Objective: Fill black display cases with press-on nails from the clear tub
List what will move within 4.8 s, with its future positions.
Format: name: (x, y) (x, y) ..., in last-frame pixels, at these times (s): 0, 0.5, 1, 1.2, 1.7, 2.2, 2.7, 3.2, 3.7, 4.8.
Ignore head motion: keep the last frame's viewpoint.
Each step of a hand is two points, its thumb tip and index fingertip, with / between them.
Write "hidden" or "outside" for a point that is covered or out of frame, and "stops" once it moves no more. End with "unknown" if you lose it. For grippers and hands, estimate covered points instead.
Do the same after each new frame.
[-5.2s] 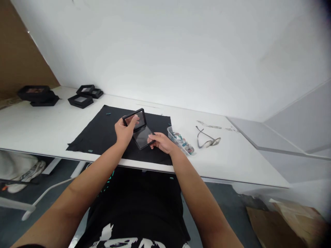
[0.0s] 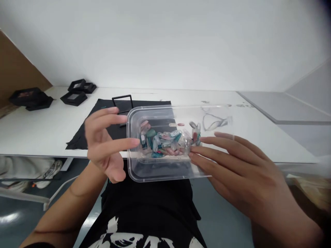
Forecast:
clear plastic tub of nails: (178, 143) (168, 145) (172, 144) (172, 143) (171, 145) (170, 144) (170, 146) (171, 144) (181, 136) (188, 126)
dark blue press-on nail with star: hidden hidden hidden hidden hidden hidden hidden hidden (165, 132) (170, 143)
left hand: (125, 168)/(139, 140) (158, 148)/(166, 150) (162, 146)/(164, 148) (166, 147)/(170, 148) (167, 152)/(171, 154) (158, 152)/(161, 150) (161, 150)/(162, 153) (163, 146)/(163, 144) (163, 136)/(160, 142) (163, 141)/(160, 145)
right hand: (202, 161)/(189, 159) (186, 160)/(177, 161) (187, 159)/(180, 159) (186, 158)/(180, 160) (185, 159)/(181, 160) (186, 160)/(180, 159) (184, 162)/(179, 161) (186, 160)/(181, 158) (191, 148)/(188, 146) (176, 147)/(170, 139)

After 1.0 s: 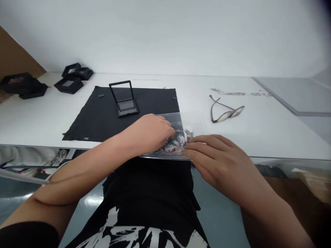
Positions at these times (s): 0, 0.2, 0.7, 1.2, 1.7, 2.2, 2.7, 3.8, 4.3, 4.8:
clear plastic tub of nails: (175, 136) (175, 135) (174, 137) (173, 137) (172, 139) (174, 136) (185, 128) (194, 116) stops
dark blue press-on nail with star: hidden hidden hidden hidden hidden hidden (168, 123) (173, 136) (180, 145) (208, 153)
left hand: (164, 139)/(166, 140) (168, 140)/(172, 141) (169, 145)/(173, 147) (159, 145)/(163, 143) (163, 143)/(163, 146) (165, 138)/(165, 136) (165, 127)/(161, 134) (165, 133)/(161, 138) (171, 139)/(165, 139) (170, 136)/(179, 133)
right hand: (192, 153)/(183, 154) (191, 153)/(184, 154) (190, 153)/(184, 154) (190, 154)/(184, 153) (188, 156)/(183, 155) (190, 154)/(185, 152) (196, 141)/(193, 139) (180, 141)/(174, 131) (184, 144)/(179, 144) (207, 150)/(213, 146)

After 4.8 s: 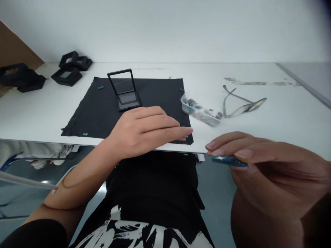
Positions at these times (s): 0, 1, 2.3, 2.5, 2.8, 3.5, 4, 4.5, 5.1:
dark blue press-on nail with star: (229, 161) hidden hidden hidden hidden (207, 137) (190, 137) hidden (125, 113)
left hand: (177, 135)/(189, 132) (197, 100)/(200, 99) (224, 148)/(221, 145) (216, 144)/(216, 142) (211, 143)/(212, 139) (202, 139)/(206, 137) (195, 141)/(189, 139) (169, 132)/(158, 137) (148, 125)/(142, 126)
right hand: (225, 156)/(242, 155) (258, 130)/(269, 127) (221, 142)/(218, 145) (222, 141)/(215, 134) (209, 141)/(207, 131) (202, 136)/(200, 129) (225, 91)/(224, 88) (203, 98)/(201, 93) (183, 103)/(179, 103)

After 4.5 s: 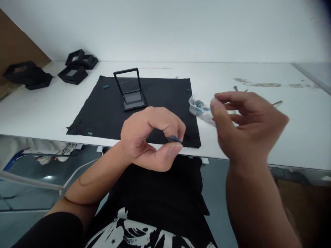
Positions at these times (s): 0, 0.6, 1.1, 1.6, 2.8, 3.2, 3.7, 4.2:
dark blue press-on nail with star: (174, 139) (153, 126) (152, 129) (148, 109) (129, 101) (128, 101) stops
teal patterned press-on nail: (106, 87) (106, 87) (106, 87) (106, 87) (106, 87) (106, 87) (73, 55) (116, 90)
left hand: (186, 139)/(171, 143) (159, 128)/(152, 129) (152, 134)/(149, 131) (137, 120)/(136, 111) (106, 101)/(104, 96) (108, 89)/(108, 87) (102, 85)/(103, 85) (111, 89)/(112, 86)
right hand: (217, 100)/(214, 94) (193, 105)/(189, 105) (146, 134)/(145, 126) (146, 115)/(143, 104) (131, 102)/(130, 101) (132, 101)/(129, 99) (132, 101)/(131, 100) (129, 97)/(127, 93)

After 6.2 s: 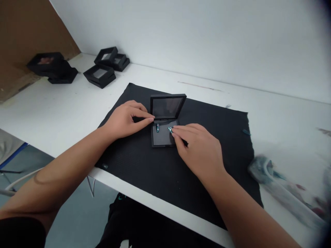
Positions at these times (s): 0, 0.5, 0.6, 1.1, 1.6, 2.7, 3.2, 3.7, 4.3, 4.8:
teal patterned press-on nail: (170, 130) (164, 124) (161, 122) (158, 123) stops
dark teal press-on nail: hidden hidden hidden hidden hidden hidden hidden (280, 175) (307, 170) (325, 164)
left hand: (153, 119)/(155, 119) (156, 130)/(157, 123) (157, 132)/(160, 123) (156, 125)/(157, 117) unknown
right hand: (177, 132)/(170, 131) (168, 125)/(164, 127) (165, 123)/(163, 126) (181, 144)/(172, 139) (303, 192)/(285, 185) (284, 175)/(267, 170) (277, 175)/(262, 165) (278, 177)/(267, 178) (316, 177)/(291, 164) (322, 170)/(321, 174)

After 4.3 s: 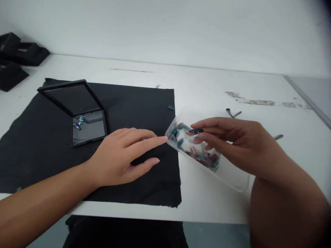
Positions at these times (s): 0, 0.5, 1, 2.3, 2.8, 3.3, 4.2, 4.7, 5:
dark teal press-on nail: (196, 131) (207, 122) hidden (88, 182) (84, 170) (83, 164) (81, 156) (86, 166) (78, 177)
left hand: (156, 157)/(166, 139) (149, 148)/(157, 136) (144, 182)/(152, 155) (79, 192)/(86, 185) (76, 169)/(87, 164) (76, 172)/(88, 176) (85, 166)/(91, 133) (88, 180)/(103, 141) (80, 196)/(101, 142)
right hand: (198, 135)/(190, 129) (204, 128)/(209, 130) unknown

